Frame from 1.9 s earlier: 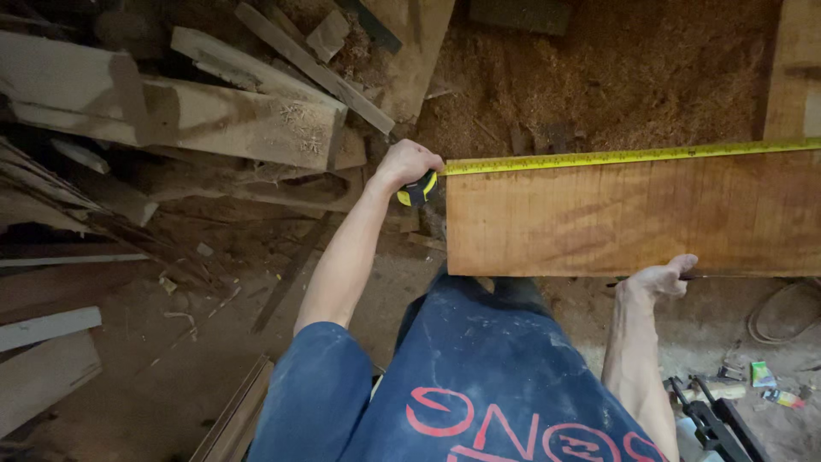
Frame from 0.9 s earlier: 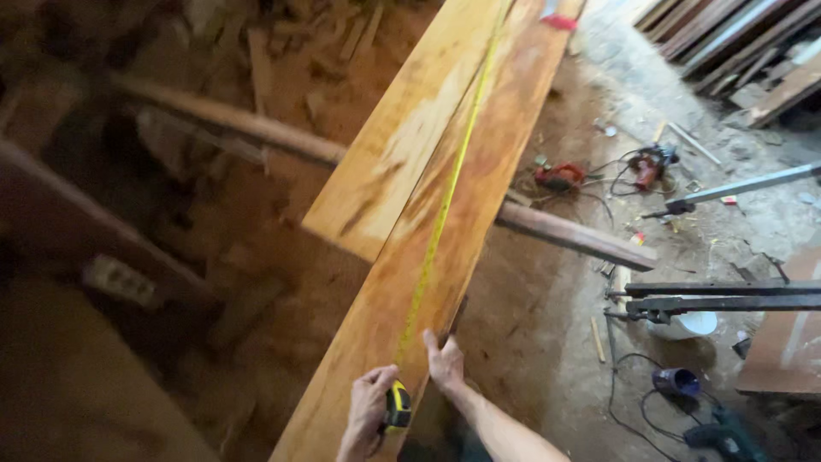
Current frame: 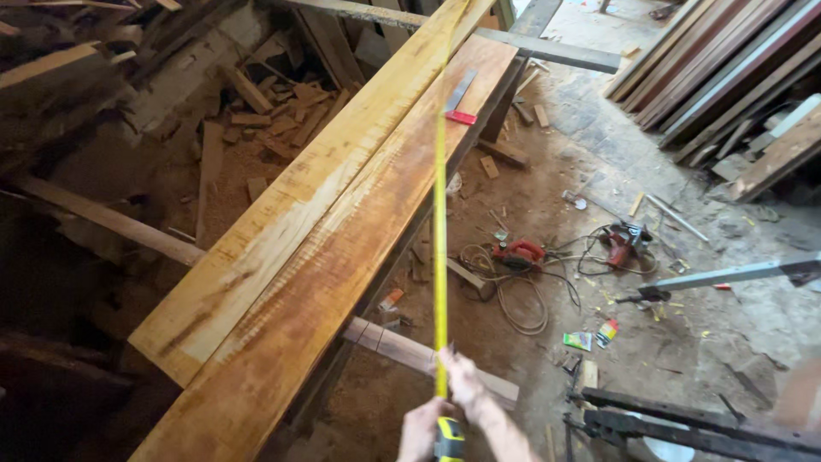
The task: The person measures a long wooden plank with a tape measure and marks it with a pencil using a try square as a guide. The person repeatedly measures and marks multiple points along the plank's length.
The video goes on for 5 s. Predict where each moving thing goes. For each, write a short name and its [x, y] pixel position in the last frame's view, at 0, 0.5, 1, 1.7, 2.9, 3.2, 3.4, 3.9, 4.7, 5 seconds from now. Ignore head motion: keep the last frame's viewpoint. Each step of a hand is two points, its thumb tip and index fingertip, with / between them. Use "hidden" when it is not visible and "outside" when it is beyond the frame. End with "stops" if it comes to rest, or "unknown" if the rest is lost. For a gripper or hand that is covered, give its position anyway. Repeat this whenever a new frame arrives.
yellow and black tape measure: [448, 439] [462, 370] [480, 319] [525, 208] [428, 87] stops
dark pencil: [423, 369] [472, 272] [478, 233] [513, 195] [516, 93] [539, 75] [545, 81] [545, 88] [541, 94] [516, 86]
long reddish-brown plank: [340, 250] [340, 250] [340, 250] [340, 250] [340, 250] [340, 250] [454, 106] [455, 99] [455, 99] [466, 97]
long grey crossbeam with sawdust: [443, 27] [443, 27] [443, 27] [443, 27] [443, 27] [502, 69] [504, 81] [501, 89] [497, 94] [497, 72]
left hand: [441, 407]/[453, 415] [459, 349]/[450, 362] [469, 303]/[465, 312] [511, 195]/[504, 206] [440, 75]/[430, 75] [508, 95]/[505, 79] [501, 102]/[499, 88] [500, 95]/[504, 82] [502, 89]/[498, 80] [442, 85]/[434, 83]
right hand: [445, 351]/[435, 361] [461, 258]/[453, 265] [468, 233]/[464, 241] [503, 190]/[499, 200] [509, 93]/[506, 98] [536, 71]/[537, 79] [542, 79]/[546, 85] [542, 85]/[545, 94] [536, 92]/[541, 99] [508, 83]/[513, 91]

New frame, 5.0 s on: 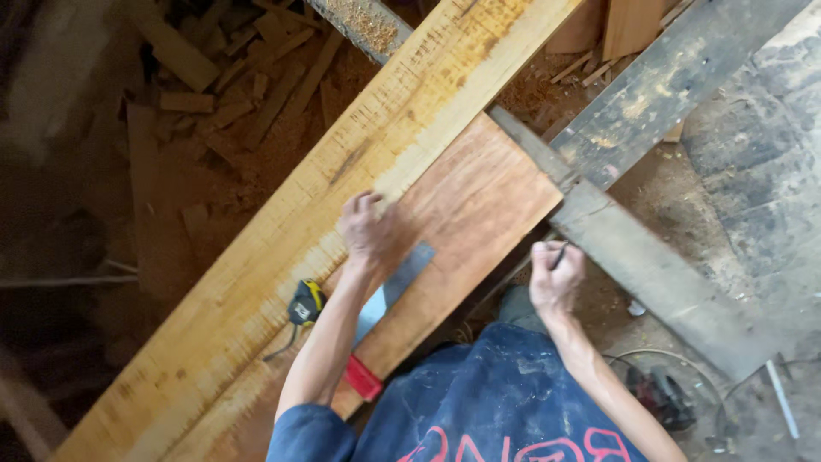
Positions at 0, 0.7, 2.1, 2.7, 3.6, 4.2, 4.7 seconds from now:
yellow and black tape measure: [305, 303] [305, 303] [305, 303] [288, 365] [262, 456] outside outside
try square with red handle: [378, 308] [378, 308] [378, 308] [378, 308] [316, 335] [282, 357] [249, 331]
dark pencil: [558, 257] [614, 220] [628, 254] [580, 225] [315, 331] [275, 367] outside
long reddish-brown plank: [391, 289] [391, 289] [391, 289] [391, 289] [391, 289] [391, 289] [206, 459]
long pale yellow plank: [321, 212] [321, 212] [373, 191] [347, 193] [238, 272] stops
long grey crossbeam with sawdust: [545, 167] [572, 124] [561, 250] [516, 267] stops
left hand: [393, 207]/[377, 199] [522, 162]/[514, 136] [353, 137]/[324, 158] [332, 183]/[299, 178] [280, 423]/[260, 447] outside outside
right hand: [540, 246]/[550, 259] [600, 207]/[606, 220] [613, 247]/[625, 266] [560, 215]/[575, 228] [317, 353]/[311, 326] [273, 384]/[269, 364] outside

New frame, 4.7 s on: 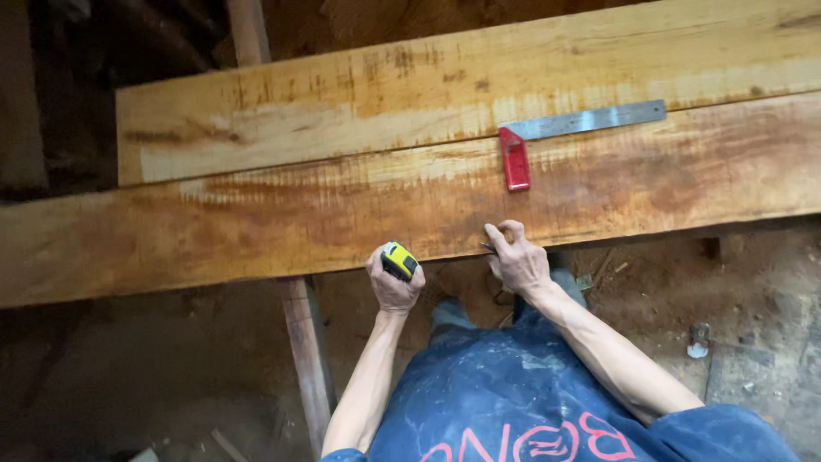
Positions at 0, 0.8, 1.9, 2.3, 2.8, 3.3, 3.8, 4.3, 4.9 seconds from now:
yellow and black tape measure: [398, 262] [433, 248] [413, 36] [410, 38] [498, 207] [497, 285] [466, 220] [510, 200] [601, 199]
dark pencil: [490, 248] [530, 257] hidden hidden hidden [516, 254] hidden hidden [608, 194]
long reddish-brown plank: [436, 203] [436, 214] [521, 222] [516, 217] [629, 193] stops
long pale yellow plank: [488, 83] [488, 83] [468, 127] [463, 128] [662, 75] stops
left hand: [421, 265]/[386, 245] [455, 241]/[424, 223] [418, 57]/[400, 57] [419, 61]/[394, 54] [487, 209]/[488, 205] [501, 270]/[495, 269] [479, 205]/[467, 215] [513, 189]/[502, 204] [582, 190]/[566, 205]
right hand: [489, 258]/[489, 227] [510, 258]/[527, 251] [515, 257]/[513, 240] [509, 248]/[507, 237] [559, 227]/[559, 224] [500, 269]/[499, 262] [582, 188]/[575, 187] [603, 169]/[586, 173] [604, 179]/[591, 179]

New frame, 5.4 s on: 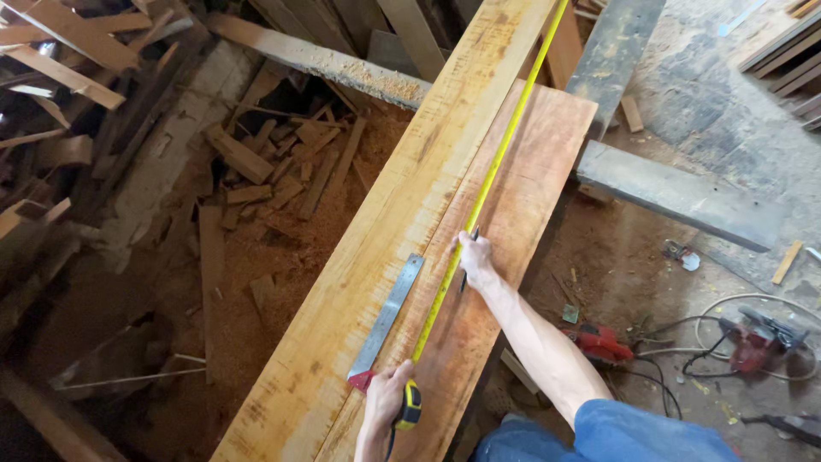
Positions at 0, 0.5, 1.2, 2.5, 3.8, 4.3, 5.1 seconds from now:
yellow and black tape measure: [407, 404] [415, 370] [414, 358] [416, 352] outside outside outside
try square with red handle: [382, 330] [382, 330] [382, 330] [382, 330] [369, 337] outside outside
dark pencil: [470, 257] [470, 232] [469, 234] [474, 230] hidden hidden hidden
left hand: [408, 365]/[412, 381] [415, 331]/[417, 348] [414, 319]/[415, 333] [415, 314]/[414, 329] outside outside outside
right hand: [462, 233]/[455, 242] [463, 208]/[457, 217] [460, 211]/[456, 216] [468, 204]/[461, 209] [349, 439]/[362, 398] outside outside

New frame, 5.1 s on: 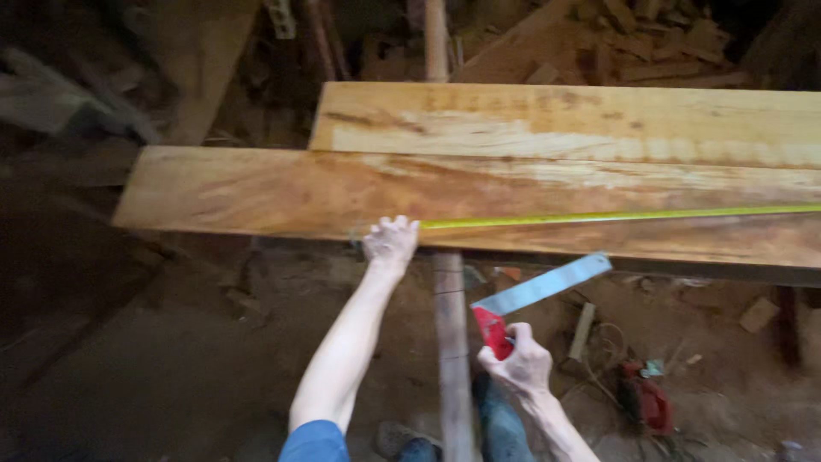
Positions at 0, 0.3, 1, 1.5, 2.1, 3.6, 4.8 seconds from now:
yellow and black tape measure: [393, 235] [358, 244] hidden hidden [129, 175] stops
try square with red handle: [526, 295] [481, 314] [380, 232] [269, 161] [244, 138] [235, 142] [235, 142]
dark pencil: hidden hidden hidden hidden hidden [223, 286] [238, 271]
left hand: [417, 223]/[401, 225] [384, 233]/[370, 234] [275, 204]/[264, 210] [149, 153]/[141, 158] [150, 156]/[149, 166] [154, 160]/[156, 172] [147, 159]/[153, 169]
right hand: [488, 342]/[509, 329] [447, 362]/[472, 346] [357, 283]/[379, 269] [253, 214]/[273, 208] [244, 188]/[261, 182] [254, 245]/[260, 253] [255, 235]/[262, 243]

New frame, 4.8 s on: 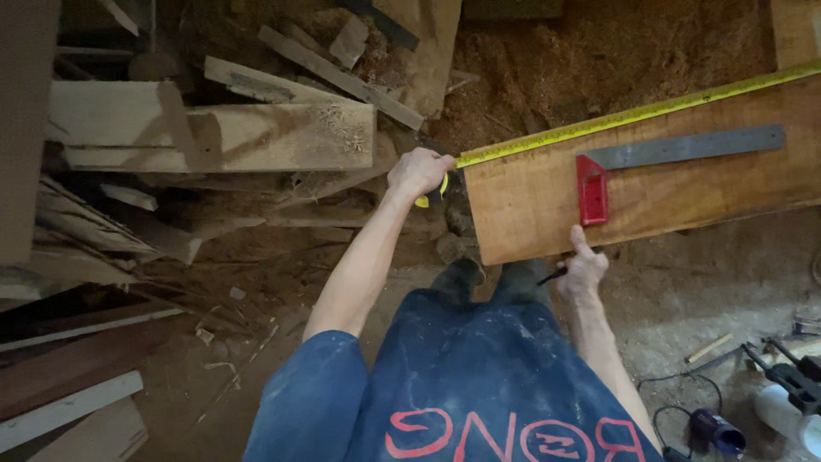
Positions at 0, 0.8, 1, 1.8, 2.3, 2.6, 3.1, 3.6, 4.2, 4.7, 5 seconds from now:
yellow and black tape measure: [431, 187] [428, 187] [426, 184] [425, 185] [421, 184] [420, 195] [449, 206] [446, 250] [459, 256] [461, 242] [435, 207]
try square with red handle: [654, 153] [654, 153] [654, 153] [654, 153] [654, 153] [654, 153] [672, 193] [603, 222] stops
dark pencil: [564, 269] [562, 261] [561, 268] [512, 229] [514, 222] [532, 229] [563, 242] [595, 256] [662, 231] [604, 228] [592, 193]
left hand: [451, 161]/[442, 162] [447, 158]/[441, 158] [443, 156]/[440, 158] [441, 160]/[425, 163] [437, 157]/[422, 162] [436, 167]/[427, 176] [483, 182]/[476, 195] [477, 233]/[462, 241] [491, 239]/[480, 234] [487, 220]/[479, 222] [455, 182]/[448, 183]
right hand: [575, 228]/[578, 232] [562, 227]/[565, 233] [561, 230]/[568, 237] [492, 227]/[500, 222] [497, 221]/[505, 216] [534, 220]/[554, 210] [554, 215]/[586, 212] [651, 219]/[630, 211] [711, 202]/[699, 199] [637, 183]/[622, 182] [588, 155]/[582, 171]

